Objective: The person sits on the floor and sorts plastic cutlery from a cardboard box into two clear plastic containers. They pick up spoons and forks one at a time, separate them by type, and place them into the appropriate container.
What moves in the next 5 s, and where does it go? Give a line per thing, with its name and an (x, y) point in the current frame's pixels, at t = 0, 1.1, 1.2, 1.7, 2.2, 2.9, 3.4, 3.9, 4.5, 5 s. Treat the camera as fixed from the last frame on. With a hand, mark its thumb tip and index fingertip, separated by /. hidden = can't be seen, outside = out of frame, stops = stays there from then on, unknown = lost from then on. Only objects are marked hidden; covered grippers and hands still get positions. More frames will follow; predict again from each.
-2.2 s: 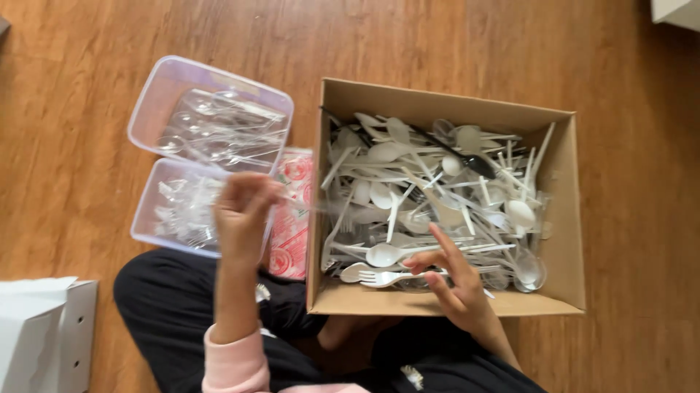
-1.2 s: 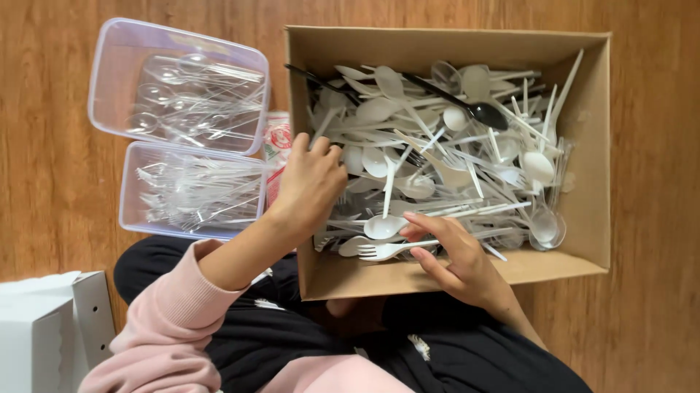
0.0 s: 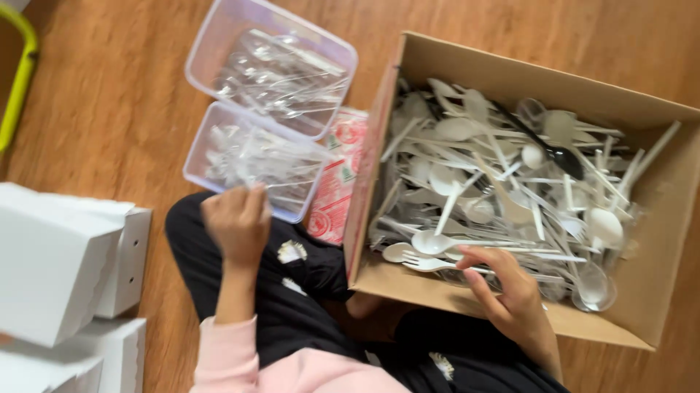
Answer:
clear plastic fork: (262, 178) (270, 155) (260, 148) hidden hidden hidden hidden hidden hidden hidden
clear plastic spoon: hidden hidden hidden hidden hidden (418, 154) (283, 65) hidden hidden hidden
left hand: (262, 193)/(262, 190) (288, 171)/(294, 152) (297, 172)/(296, 152) (418, 199)/(412, 202) (403, 211)/(411, 211) (392, 144)/(406, 140) (280, 73)/(244, 34) (420, 208)/(430, 194) (438, 190)/(443, 193) (321, 150)/(316, 141)
right hand: (469, 273)/(463, 250) (468, 269)/(458, 250) (467, 268)/(456, 249) (462, 266)/(453, 252) (457, 272)/(448, 256) (460, 275)/(450, 259) (455, 269)/(448, 255) (454, 267)/(446, 250) (456, 267)/(448, 252) (461, 270)/(449, 255)

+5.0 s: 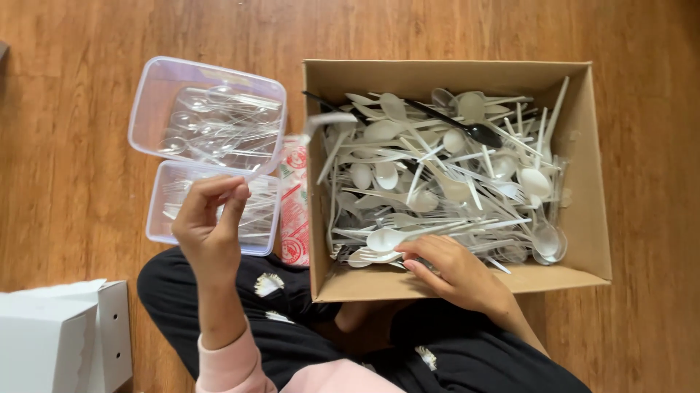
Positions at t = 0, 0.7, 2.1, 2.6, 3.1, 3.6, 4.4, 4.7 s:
clear plastic fork: (297, 140) (236, 210) hidden hidden hidden hidden hidden hidden
clear plastic fork: hidden hidden (361, 223) (393, 259) (234, 214) hidden hidden hidden
left hand: (244, 187)/(237, 181) (272, 213)/(279, 204) (328, 223)/(336, 224) (376, 260)/(369, 260) (225, 223)/(239, 221) (263, 202)/(255, 176) (356, 177)/(375, 170) (358, 165)/(373, 137)
right hand: (408, 263)/(396, 252) (406, 260)/(395, 244) (425, 234)/(427, 210) (445, 261)/(442, 225) (439, 241)/(433, 214) (425, 244)/(417, 229) (415, 255)/(407, 239) (420, 256)/(413, 236)

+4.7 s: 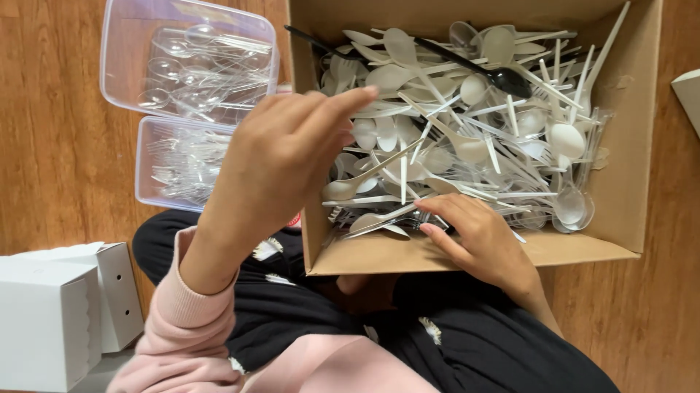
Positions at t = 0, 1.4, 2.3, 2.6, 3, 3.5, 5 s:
clear plastic fork: hidden hidden hidden (380, 123) (296, 112) (209, 177) hidden
left hand: (350, 129)/(368, 93) (311, 132)/(310, 113) (350, 122)/(355, 133) (367, 123)/(367, 121) (188, 94)/(184, 95) (175, 184)/(138, 172) (419, 157)/(423, 152)

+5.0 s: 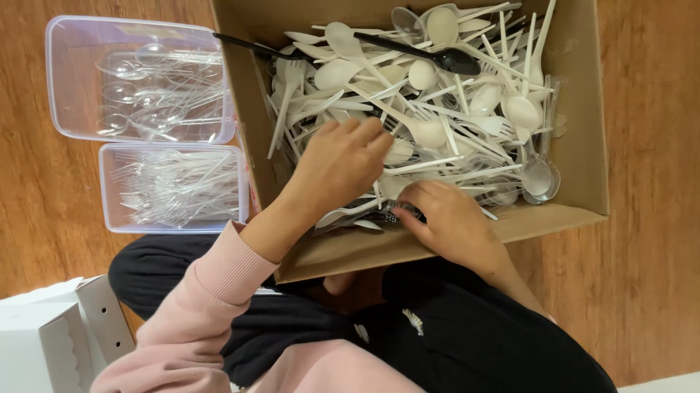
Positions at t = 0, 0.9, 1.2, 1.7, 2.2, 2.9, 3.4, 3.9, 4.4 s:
clear plastic spoon: hidden (179, 85) (115, 210) (130, 104) hidden hidden hidden hidden hidden
clear plastic fork: hidden hidden hidden hidden (289, 109) (232, 122) (205, 194) (173, 194) hidden
left hand: (378, 151)/(382, 146) (251, 142)/(246, 135) (174, 201)/(169, 202) (167, 106)/(168, 114) (303, 147)/(304, 152) (164, 152)/(163, 154) (199, 222)/(206, 214) (212, 195)/(207, 186) (414, 115)/(416, 86)

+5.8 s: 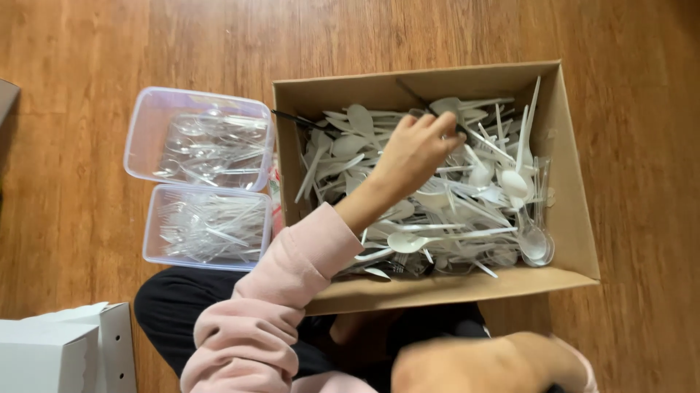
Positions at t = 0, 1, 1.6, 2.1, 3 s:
clear plastic spoon: (457, 136) (200, 186) (185, 169) (212, 153) hidden
left hand: (446, 148)/(462, 137) (194, 209)/(196, 199) (177, 187)/(183, 179) (208, 172)/(214, 150) (336, 135)/(338, 133)
right hand: (391, 329)/(387, 314) (391, 298)/(373, 283) (389, 291)/(376, 278) (389, 293)/(374, 277) (388, 303)/(372, 281)

